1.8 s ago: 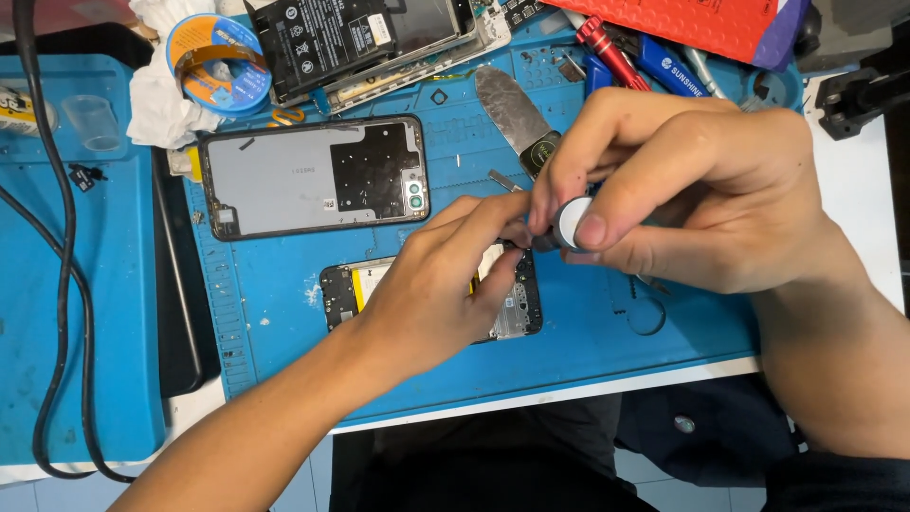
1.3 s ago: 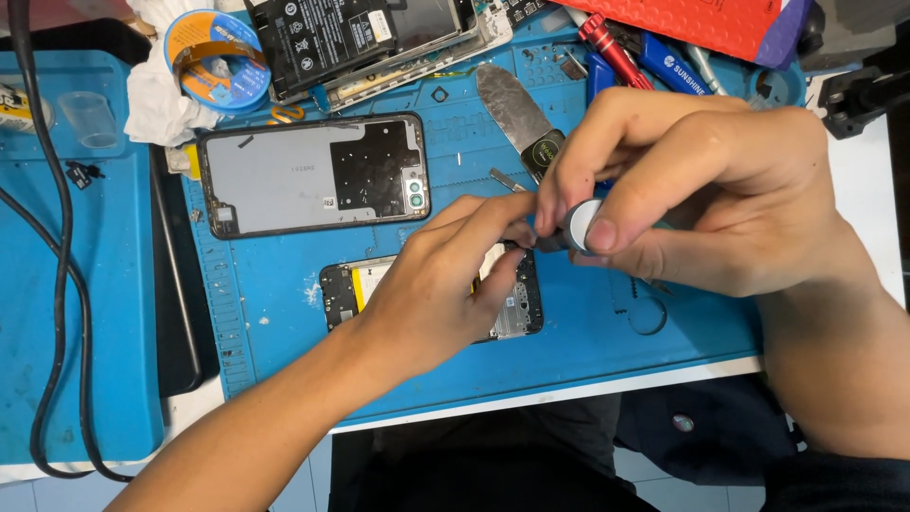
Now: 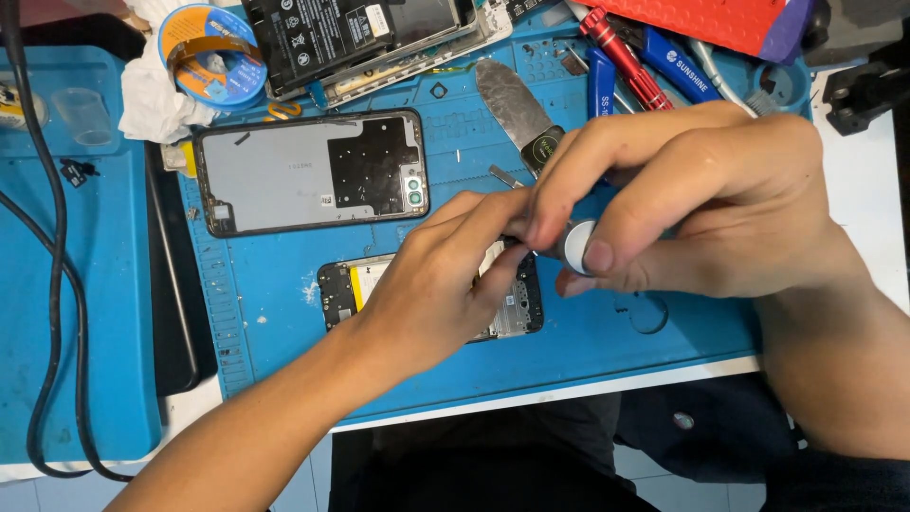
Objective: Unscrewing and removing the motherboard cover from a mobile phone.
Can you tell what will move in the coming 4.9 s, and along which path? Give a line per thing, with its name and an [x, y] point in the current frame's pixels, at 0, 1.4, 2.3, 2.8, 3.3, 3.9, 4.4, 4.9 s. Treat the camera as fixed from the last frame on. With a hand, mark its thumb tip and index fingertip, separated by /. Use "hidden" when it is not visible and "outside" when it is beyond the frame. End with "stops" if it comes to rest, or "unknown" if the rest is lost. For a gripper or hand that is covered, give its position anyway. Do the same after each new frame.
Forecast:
blue-grey precision screwdriver: [566, 245] [700, 145] [728, 93] [732, 85] [739, 83] [733, 81] [734, 79] [595, 165]
left hand: [520, 249]/[539, 213] [486, 279]/[575, 188] [483, 264]/[578, 221] [482, 271]/[563, 233] [454, 258]/[516, 244] [467, 260]/[517, 273] [470, 208]/[444, 210] [328, 176]/[318, 170]
right hand: [577, 291]/[598, 260] [751, 131]/[846, 34] [829, 13]/[815, 13] outside outside [808, 3]/outside [805, 11]/[786, 9] [616, 155]/[661, 72]

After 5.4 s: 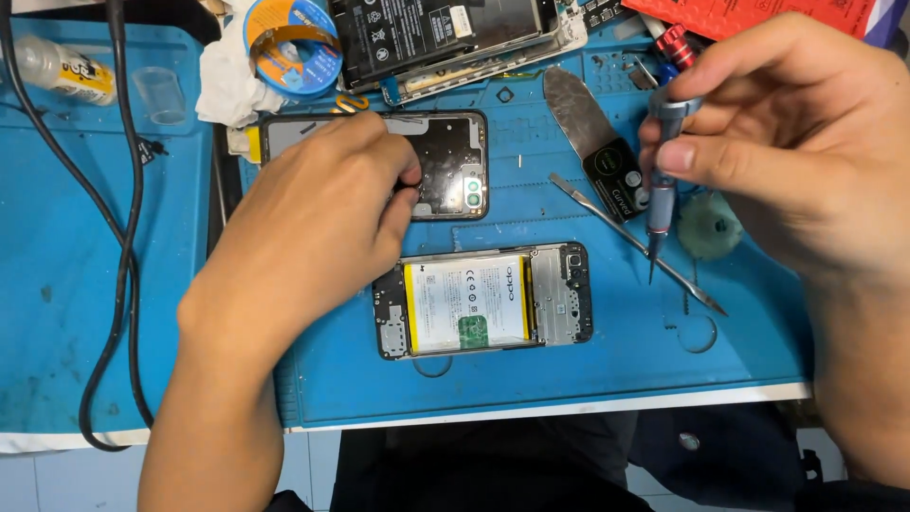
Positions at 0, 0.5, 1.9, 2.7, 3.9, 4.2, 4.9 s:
blue-grey precision screwdriver: [663, 192] [662, 225] [611, 276] stops
opened Oppo phone with white battery: [481, 302] [520, 297] [504, 277] [517, 286] [519, 311] [520, 307] [526, 351]
black and silver motherboard cover: [560, 294] [560, 294] [534, 194] [532, 200] [570, 217] [582, 208] [566, 161]
left hand: [399, 190]/[398, 187] [521, 365]/[516, 242] [557, 254]/[541, 194] [541, 266]/[508, 230] [538, 310]/[540, 244] [539, 308]/[548, 247] [510, 357]/[547, 327]
right hand: [664, 162]/[694, 90] [611, 192]/[603, 160] [575, 228]/[578, 206] [564, 233]/[576, 209] [600, 256]/[635, 264] [622, 259]/[626, 227] [610, 168]/[598, 132]

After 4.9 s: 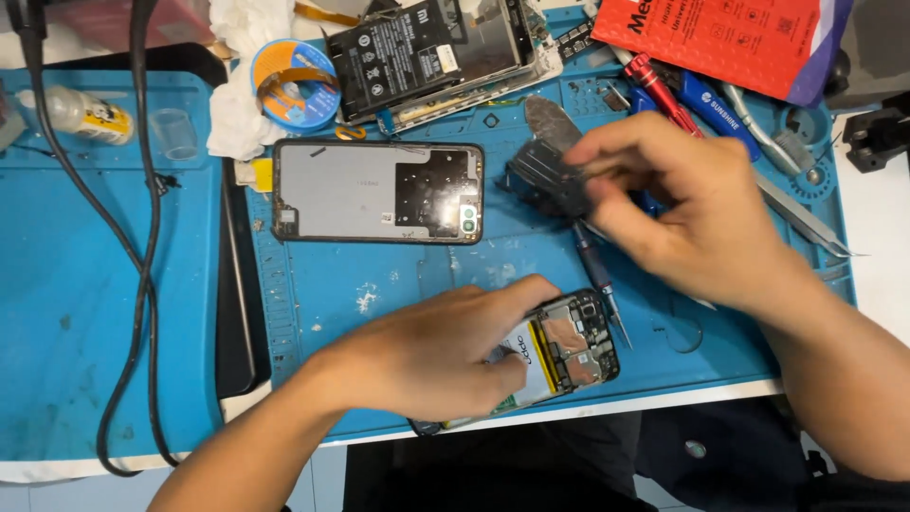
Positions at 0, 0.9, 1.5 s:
opened Oppo phone with white battery: [520, 358] [505, 360] [527, 328]
black and silver motherboard cover: [547, 181] [373, 195] [381, 184]
left hand: [505, 363]/[539, 334] [497, 366]/[499, 338] [528, 335]/[561, 269]
right hand: [587, 185]/[574, 154] [433, 184]/[405, 179] [571, 144]/[556, 140]

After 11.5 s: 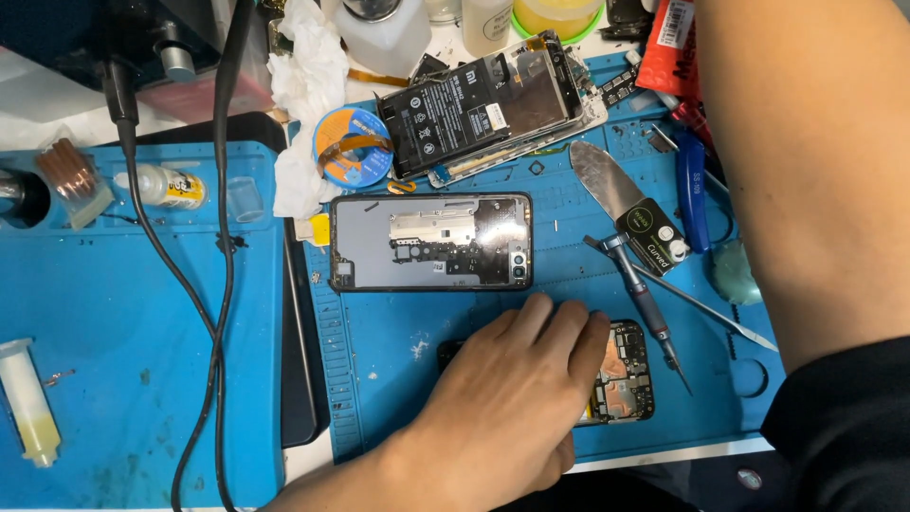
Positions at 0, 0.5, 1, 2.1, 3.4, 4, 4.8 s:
blue-grey precision screwdriver: [644, 303] [644, 303] [644, 303] [667, 254] [646, 279] [648, 284] [639, 335]
opened Oppo phone with white battery: [597, 375] [597, 375] [597, 375] [553, 364] [585, 355] stops
left hand: [552, 408]/[597, 320] [554, 408]/[596, 325] [540, 425]/[582, 345] [539, 416]/[575, 307] [561, 357]/[560, 360] [557, 353]/[557, 363] [567, 377]/[576, 381]

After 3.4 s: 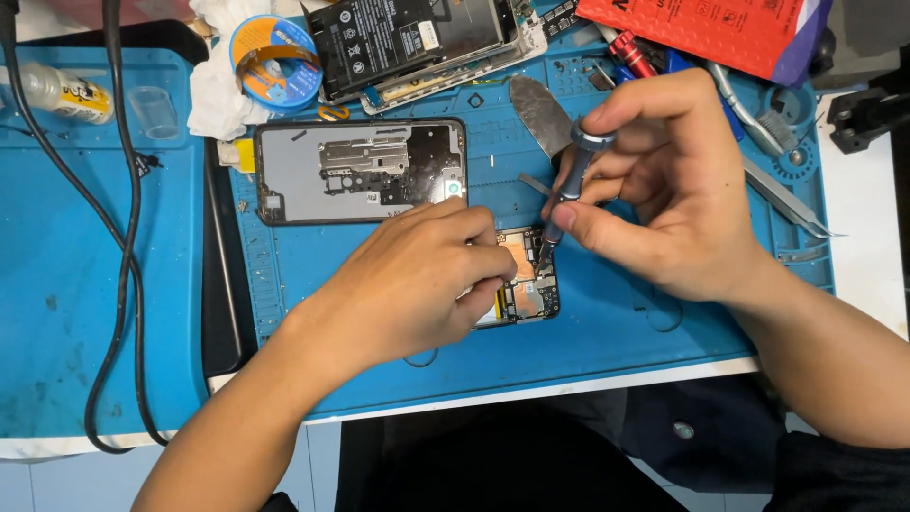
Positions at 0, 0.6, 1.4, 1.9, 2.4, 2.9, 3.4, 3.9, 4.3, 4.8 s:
blue-grey precision screwdriver: [567, 192] [568, 196] [553, 240] [554, 253] [560, 332] [547, 326] [560, 314] [557, 308] [555, 308] [568, 308]
left hand: [493, 281]/[491, 284] [489, 276]/[487, 285] [496, 298]/[505, 302] [495, 303]/[485, 316] [494, 306]/[486, 310] [498, 311]/[473, 310] [496, 307]/[485, 304] [501, 310]/[492, 300] [498, 307]/[481, 302] [499, 307]/[488, 308]
right hand: [556, 211]/[611, 122] [556, 218]/[603, 132] [556, 266]/[592, 179] [552, 285]/[588, 215] [554, 345]/[583, 347] [552, 349]/[559, 345] [561, 336]/[582, 328] [568, 334]/[578, 321] [553, 332]/[574, 324] [559, 333]/[596, 312]

